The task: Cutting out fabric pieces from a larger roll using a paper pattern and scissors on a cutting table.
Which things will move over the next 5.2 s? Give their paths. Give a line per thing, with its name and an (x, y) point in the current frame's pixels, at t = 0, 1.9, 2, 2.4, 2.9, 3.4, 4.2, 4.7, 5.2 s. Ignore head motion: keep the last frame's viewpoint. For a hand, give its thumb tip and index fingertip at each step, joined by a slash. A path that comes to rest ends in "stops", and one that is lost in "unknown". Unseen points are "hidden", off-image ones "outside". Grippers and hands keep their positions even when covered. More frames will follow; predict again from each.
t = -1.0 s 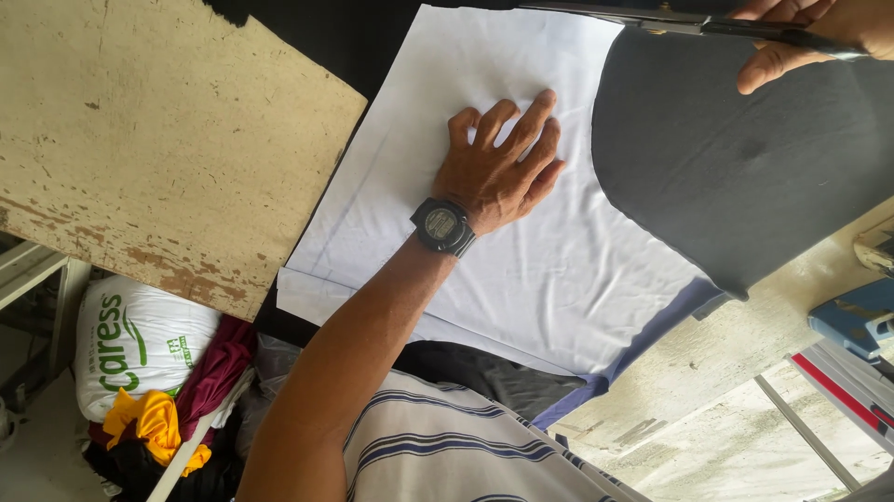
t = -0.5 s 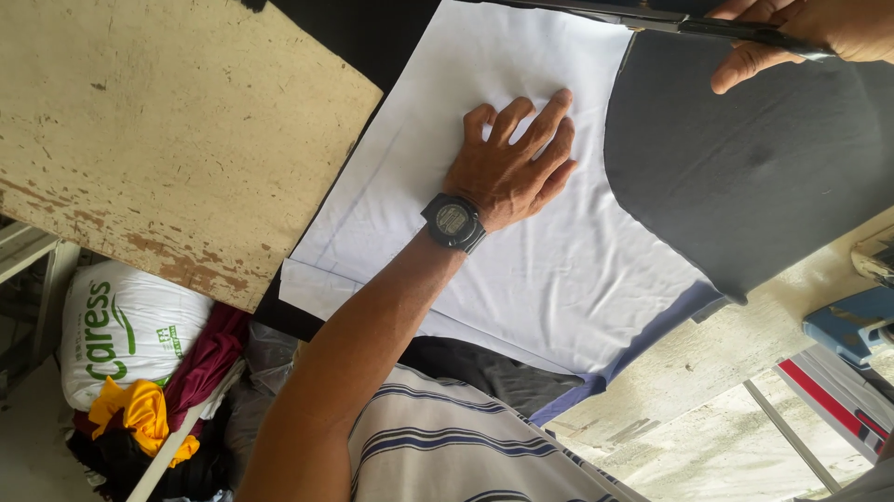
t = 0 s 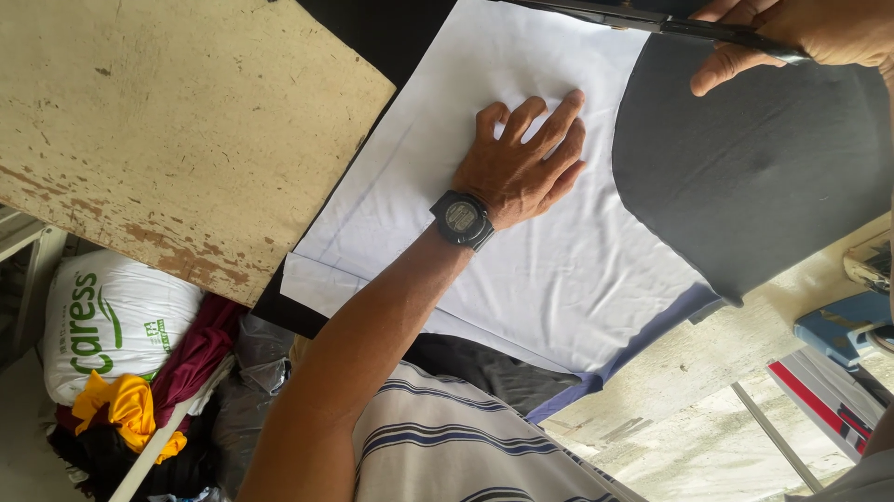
black-handled tailor's scissors: (659, 22) (422, 306) (364, 263) (340, 192) (349, 176) (353, 161) (378, 122) (355, 165) (546, 400)
left hand: (577, 158)/(575, 127) (482, 86)/(477, 86) unknown
right hand: (729, 86)/(712, 50) (389, 361)/(412, 343) (331, 322)/(351, 309) (289, 230)/(309, 244) (300, 212)/(312, 223) (298, 191)/(330, 206) (325, 146)/(354, 173) (311, 208)/(328, 217) (483, 427)/(506, 422)

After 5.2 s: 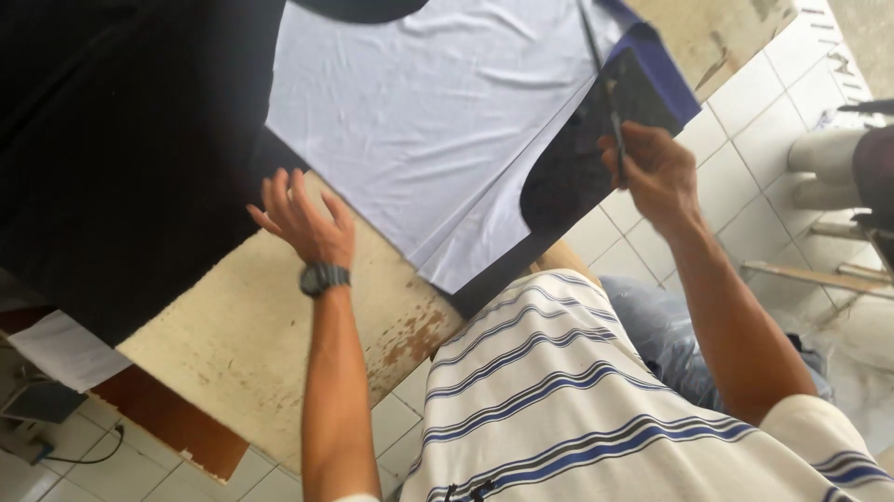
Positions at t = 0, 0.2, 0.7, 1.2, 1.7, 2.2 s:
black-handled tailor's scissors: (608, 91) outside outside outside stops
white pattern stacked with dark fabric pieces: (447, 125) (447, 125) (447, 125) (476, 105) (479, 105) (476, 92)
left hand: (328, 194)/(304, 173) (406, 236)/(373, 229) (446, 248)/(410, 249) (322, 134)/(310, 130) (305, 96)/(307, 87) (305, 92)/(307, 83)
right hand: (603, 157)/(615, 134) (682, 54)/(685, 23) (667, 28)/(658, 7) outside outside outside

